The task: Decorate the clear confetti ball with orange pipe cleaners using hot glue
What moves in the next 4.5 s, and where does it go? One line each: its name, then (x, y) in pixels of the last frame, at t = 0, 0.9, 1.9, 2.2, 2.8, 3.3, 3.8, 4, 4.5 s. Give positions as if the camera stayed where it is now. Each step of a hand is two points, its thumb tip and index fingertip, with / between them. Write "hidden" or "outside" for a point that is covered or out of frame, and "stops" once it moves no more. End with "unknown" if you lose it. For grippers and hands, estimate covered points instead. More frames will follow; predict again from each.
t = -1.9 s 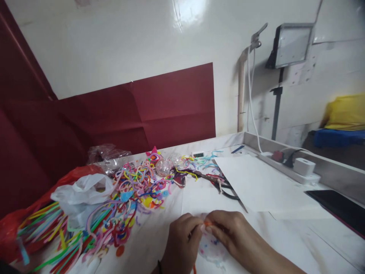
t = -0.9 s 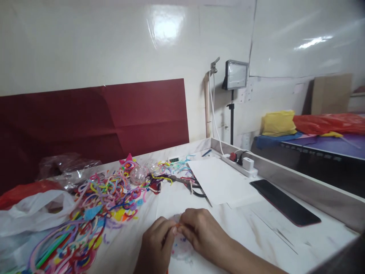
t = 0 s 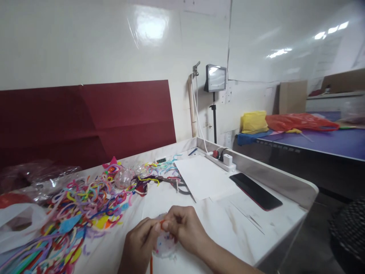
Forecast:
orange pipe cleaner: (161, 224) (157, 220) (155, 220) (160, 223) (167, 228) (160, 224) (161, 222) (160, 224) (163, 228)
white paper sheet: (201, 177) (203, 176) (201, 165) (204, 175) stops
left hand: (160, 223)/(160, 239) (154, 220)/(156, 228) (153, 219)/(154, 226) (158, 222)/(158, 230) (166, 227)/(167, 236) (160, 220)/(160, 232) (160, 221)/(159, 232) (160, 224)/(159, 233) (162, 226)/(161, 237)
right hand: (159, 224)/(165, 230) (191, 203)/(188, 192) (204, 178)/(204, 172) (181, 207)/(180, 199) (169, 229)/(169, 232) (158, 220)/(164, 225) (157, 221)/(165, 225) (158, 221)/(163, 226) (156, 233)/(166, 230)

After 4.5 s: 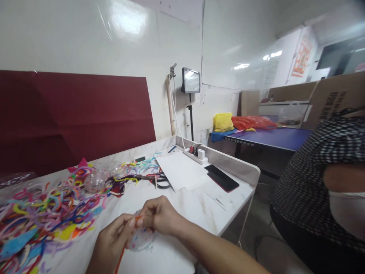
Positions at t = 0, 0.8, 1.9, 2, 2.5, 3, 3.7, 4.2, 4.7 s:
orange pipe cleaner: (137, 221) (135, 221) (136, 219) (134, 218) (129, 214) (130, 215) (132, 219) stops
left hand: (136, 220)/(136, 231) (133, 220)/(132, 230) (134, 218)/(134, 229) (133, 217)/(133, 228) (130, 216)/(131, 227) (130, 218)/(128, 238) (130, 221)/(130, 239) (130, 224)/(131, 236) (130, 221)/(127, 239)
right hand: (129, 227)/(142, 223) (129, 223)/(137, 223) (135, 220)/(139, 219) (131, 217)/(139, 218) (128, 211)/(135, 216) (131, 208)/(136, 216) (127, 218)/(137, 219) (128, 226)/(138, 223) (131, 218)/(137, 223)

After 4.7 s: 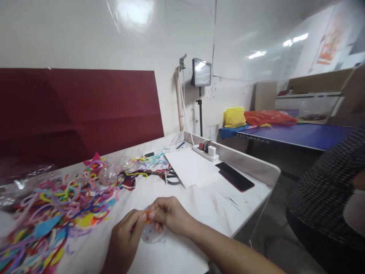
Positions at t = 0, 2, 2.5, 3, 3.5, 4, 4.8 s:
orange pipe cleaner: (147, 215) (154, 218) (153, 211) (150, 203) (153, 205) (154, 205) (154, 209)
left hand: (144, 216)/(142, 232) (150, 215)/(150, 229) (153, 210)/(155, 218) (147, 202)/(152, 207) (148, 204)/(153, 209) (148, 207)/(154, 212) (150, 207)/(152, 216)
right hand: (146, 213)/(150, 217) (180, 225)/(174, 209) (151, 216)/(157, 211) (148, 206)/(154, 206) (151, 208)/(156, 213) (153, 207)/(158, 214) (155, 205)/(157, 214)

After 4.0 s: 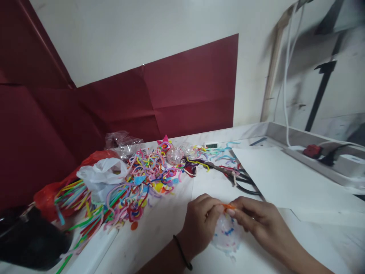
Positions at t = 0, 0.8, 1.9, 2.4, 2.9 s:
left hand: (219, 205)/(226, 214) (220, 205)/(222, 217) (217, 202)/(216, 215) (214, 201)/(214, 218) (217, 202)/(214, 214)
right hand: (227, 210)/(231, 219) (231, 208)/(232, 220) (226, 209)/(222, 214) (221, 203)/(218, 208) (333, 199)/(318, 198)

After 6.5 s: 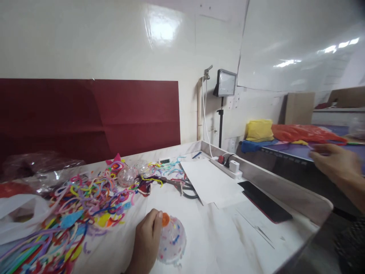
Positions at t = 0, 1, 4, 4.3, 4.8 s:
orange pipe cleaner: (164, 220) (167, 218) (149, 211) (148, 212) (146, 215)
yellow hot glue gun: hidden hidden hidden (293, 108) (211, 170)
left hand: (160, 213)/(159, 229) (166, 215)/(166, 228) (151, 211)/(152, 211) (162, 205)/(164, 198) (216, 189)/(218, 181)

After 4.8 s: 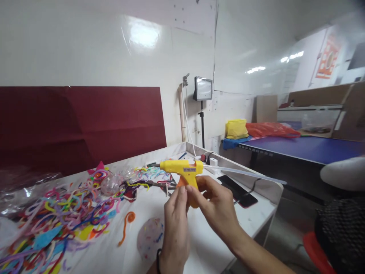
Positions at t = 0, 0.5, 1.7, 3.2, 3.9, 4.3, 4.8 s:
orange pipe cleaner: (129, 219) (129, 219) (129, 219) (129, 219) (128, 221) (126, 224) (129, 228)
yellow hot glue gun: (184, 170) (168, 171) (126, 168) (175, 182) (172, 194) (179, 199) (177, 212)
left hand: (187, 186)/(191, 179) (168, 180)/(173, 174) (127, 179)/(134, 169) (132, 206)/(134, 203) (133, 218)/(136, 222) (135, 216)/(135, 211) (138, 220)/(138, 217)
right hand: (189, 186)/(191, 188) (203, 205)/(195, 192) (242, 123)/(239, 127) (174, 188)/(173, 192) (171, 199)/(171, 200) (174, 209)/(173, 213) (175, 223)/(177, 232)

